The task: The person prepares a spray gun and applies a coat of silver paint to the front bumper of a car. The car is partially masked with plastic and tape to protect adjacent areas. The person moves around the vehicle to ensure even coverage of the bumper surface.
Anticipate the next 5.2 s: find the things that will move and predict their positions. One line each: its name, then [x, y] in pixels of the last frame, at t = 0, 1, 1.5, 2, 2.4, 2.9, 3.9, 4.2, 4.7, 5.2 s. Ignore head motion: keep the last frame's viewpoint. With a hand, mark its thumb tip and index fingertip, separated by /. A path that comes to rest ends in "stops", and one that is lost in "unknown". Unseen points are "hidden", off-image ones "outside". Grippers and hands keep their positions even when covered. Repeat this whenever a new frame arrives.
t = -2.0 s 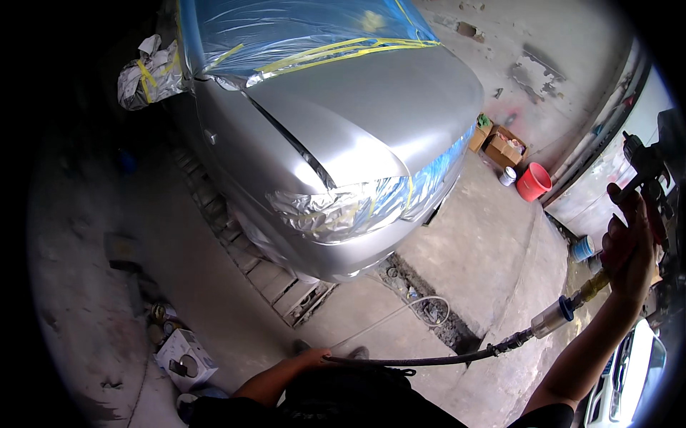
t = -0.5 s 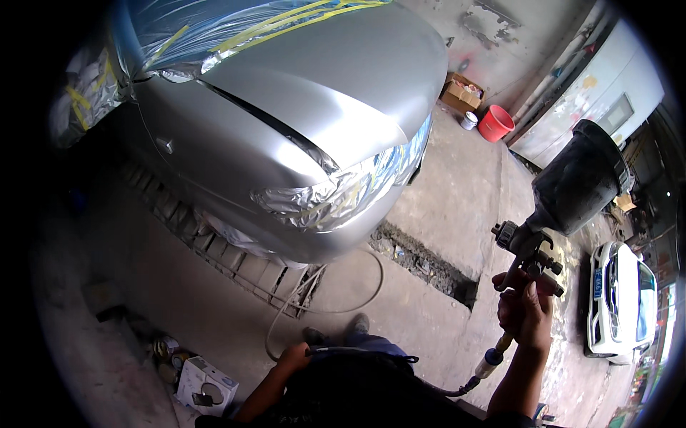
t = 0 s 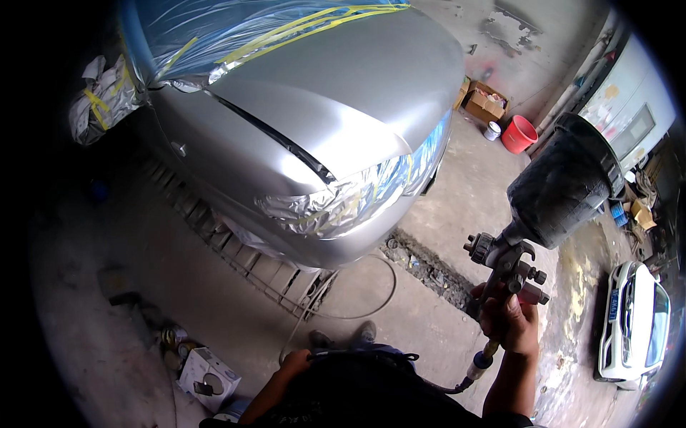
spray gun with black paint cup: [527, 223] [528, 206] [548, 218] [537, 201] [538, 197] [545, 179] [549, 187] [546, 207] outside [521, 193]
long grey air hose: [295, 332] [300, 332] [304, 329] [301, 328] [307, 325] [294, 308] [292, 298] [291, 297] [318, 328] [281, 301]
left hand: [312, 362]/[310, 358] [315, 362]/[312, 358] [318, 361]/[315, 357] [317, 361]/[312, 360] [317, 356]/[314, 355] [312, 342]/[308, 341] [312, 335]/[308, 331] [312, 334]/[309, 332] [301, 333]/[298, 330] [296, 335]/[293, 332]
right hand: [515, 296]/[492, 283] [519, 277]/[494, 270] [531, 269]/[513, 266] [530, 254]/[510, 253] [531, 249]/[511, 252] [534, 256]/[509, 247] [539, 244]/[518, 251] [530, 260]/[515, 264] [363, 67]/[360, 93] [498, 280]/[471, 280]

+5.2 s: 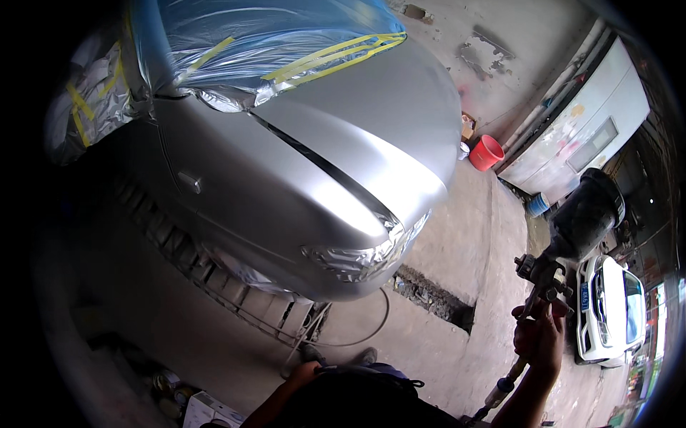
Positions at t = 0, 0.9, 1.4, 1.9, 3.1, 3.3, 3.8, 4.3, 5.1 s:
spray gun with black paint cup: [561, 246] [538, 246] [499, 290] [525, 275] [549, 237] [561, 244] [554, 243] [552, 283] [536, 269]
long grey air hose: [300, 342] [328, 358] [331, 375] [337, 375] [334, 361] [330, 353] [297, 341] [301, 344] [280, 351]
left hand: [324, 373]/[319, 371] [347, 393]/[338, 394] [345, 408]/[336, 410] [346, 407]/[339, 407] [351, 392]/[343, 392] [343, 385]/[337, 384] [315, 375]/[309, 371] [309, 380]/[303, 377] [293, 384]/[287, 381]
right hand: [551, 301]/[529, 304] [533, 281]/[517, 283] [497, 323]/[488, 321] [515, 303]/[499, 303] [542, 280]/[523, 281] [550, 280]/[535, 279] [540, 303]/[519, 292] [535, 321]/[524, 319] [518, 343]/[494, 327]

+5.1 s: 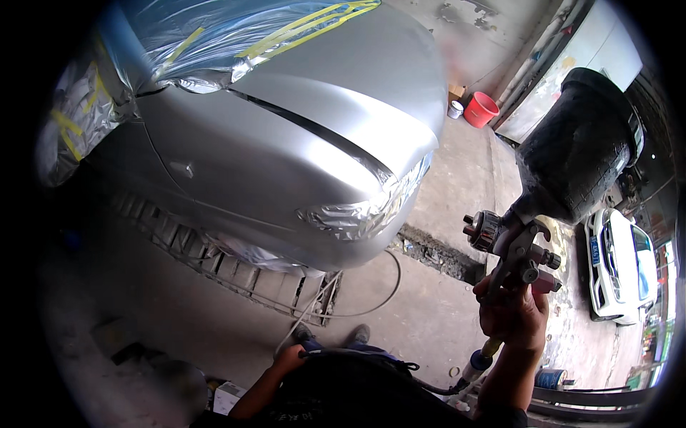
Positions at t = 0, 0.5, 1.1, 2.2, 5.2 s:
spray gun with black paint cup: [538, 203] [532, 260] [518, 229] outside [228, 345]
long grey air hose: [295, 325] [297, 334] [281, 328] [273, 342] [202, 309]
left hand: [311, 357]/[305, 354] [319, 361]/[314, 359] [285, 359]/[281, 356] [255, 344]/[253, 339] [170, 337]/[169, 335]
right hand: [529, 285]/[502, 270] [520, 304]/[508, 299] [482, 336]/[453, 297] [378, 144]/[342, 155] [190, 343]/[198, 338]

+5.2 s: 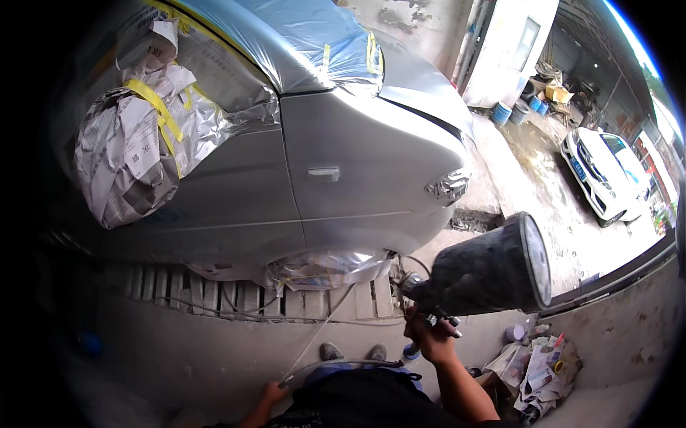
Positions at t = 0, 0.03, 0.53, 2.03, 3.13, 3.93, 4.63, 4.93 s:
spray gun with black paint cup: [456, 287] [441, 290] [523, 292] [572, 231] [456, 306] [438, 321] [433, 313] [454, 298]
long grey air hose: [311, 342] [311, 342] [325, 361] [350, 356] [311, 373] [293, 365] [300, 375] [310, 388]
left hand: [290, 388]/[284, 388] [291, 388]/[285, 388] [302, 387]/[296, 386] [327, 373]/[319, 373] [294, 394]/[288, 391] [277, 402]/[272, 401] [291, 411]/[284, 411] [291, 411]/[284, 410]
right hand: [412, 321]/[410, 316] [408, 321]/[406, 316] [482, 308]/[477, 305] [552, 248]/[544, 253] [421, 317]/[422, 312] [410, 335]/[407, 327] [408, 330]/[407, 329] [427, 319]/[427, 320]

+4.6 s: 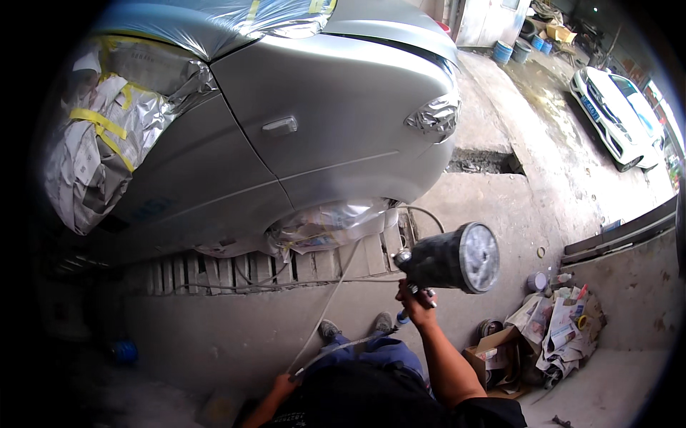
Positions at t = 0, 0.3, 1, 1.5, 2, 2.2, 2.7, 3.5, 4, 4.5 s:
spray gun with black paint cup: [434, 265] [458, 247] [431, 256] [400, 270] [457, 259] [389, 272] [307, 291] [252, 282] [264, 290] [265, 282]
long grey air hose: [309, 340] [319, 353] [323, 359] [324, 368] [325, 368] [319, 372] [276, 344] [289, 351] [287, 352] [296, 350]
left hand: [301, 379]/[295, 380] [301, 379]/[296, 379] [303, 381]/[298, 382] [304, 387]/[298, 389] [308, 386]/[304, 387] [304, 386]/[299, 385] [289, 385]/[288, 384] [304, 394]/[303, 394] [307, 392]/[306, 390] [325, 380]/[323, 380]
right hand: [406, 286]/[406, 285] [428, 273]/[429, 273] [410, 285]/[411, 286] [385, 296]/[388, 294] [428, 284]/[434, 281] [376, 298]/[382, 290] [316, 318]/[318, 304] [277, 296]/[270, 284] [284, 306]/[277, 291] [281, 293]/[275, 280]

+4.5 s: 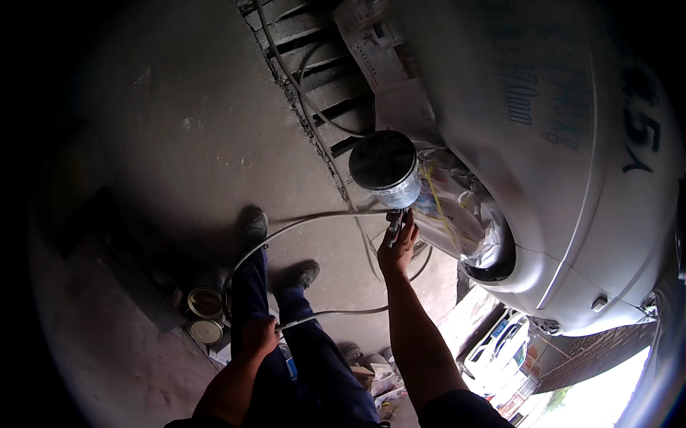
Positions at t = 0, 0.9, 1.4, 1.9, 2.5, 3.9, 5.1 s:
spray gun with black paint cup: [391, 182] [474, 329] [503, 327] [495, 293] [484, 354] [521, 381] [478, 384]
long grey air hose: [263, 244] [283, 239] [299, 237] [305, 244] [317, 237] [345, 257] [367, 258]
left hand: [279, 330]/[274, 327] [251, 326]/[247, 321] [229, 309]/[221, 299] [225, 305]/[225, 292] [234, 300]/[225, 278] [266, 303]/[251, 282] [306, 286]/[291, 266]
right hand: [395, 229]/[412, 213] [434, 336]/[448, 330] [462, 341]/[472, 337] [455, 333]/[461, 318] [447, 374]/[455, 366] [509, 386]/[510, 381] [470, 384]/[470, 375]

